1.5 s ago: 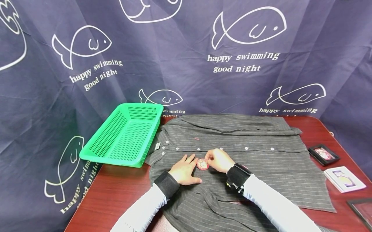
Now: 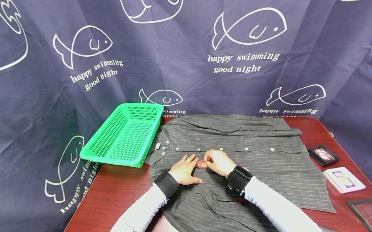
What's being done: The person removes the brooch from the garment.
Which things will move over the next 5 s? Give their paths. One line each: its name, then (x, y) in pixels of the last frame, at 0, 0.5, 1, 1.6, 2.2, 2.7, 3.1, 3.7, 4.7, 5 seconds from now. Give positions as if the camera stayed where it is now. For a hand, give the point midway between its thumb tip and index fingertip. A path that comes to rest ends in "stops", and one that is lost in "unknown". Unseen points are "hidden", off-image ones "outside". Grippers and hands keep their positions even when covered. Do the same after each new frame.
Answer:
right hand: (211, 163) (210, 167) (211, 169) (212, 172) (211, 174) (209, 170) (209, 171) (208, 174) (206, 177) (207, 177)

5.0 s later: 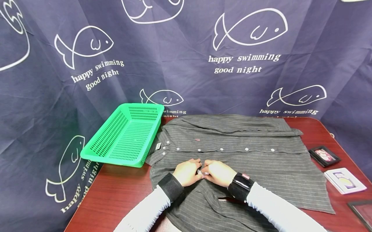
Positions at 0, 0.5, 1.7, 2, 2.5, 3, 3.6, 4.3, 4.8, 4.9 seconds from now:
right hand: (207, 178) (207, 177) (206, 177) (208, 177) (207, 177) (209, 177) (211, 176) (210, 171) stops

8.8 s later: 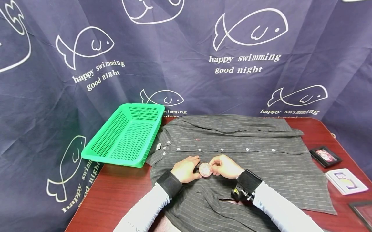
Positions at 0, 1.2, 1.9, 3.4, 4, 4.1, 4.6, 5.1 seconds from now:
round red and white brooch: (205, 169) (212, 151) (216, 148) (220, 142) (216, 147) (215, 147) (213, 149) (211, 150)
left hand: (204, 168) (204, 168) (204, 169) (213, 147) (213, 149) (213, 149) stops
right hand: (214, 170) (220, 152) (224, 150) (230, 147) (226, 150) (226, 151) (224, 152) (222, 152)

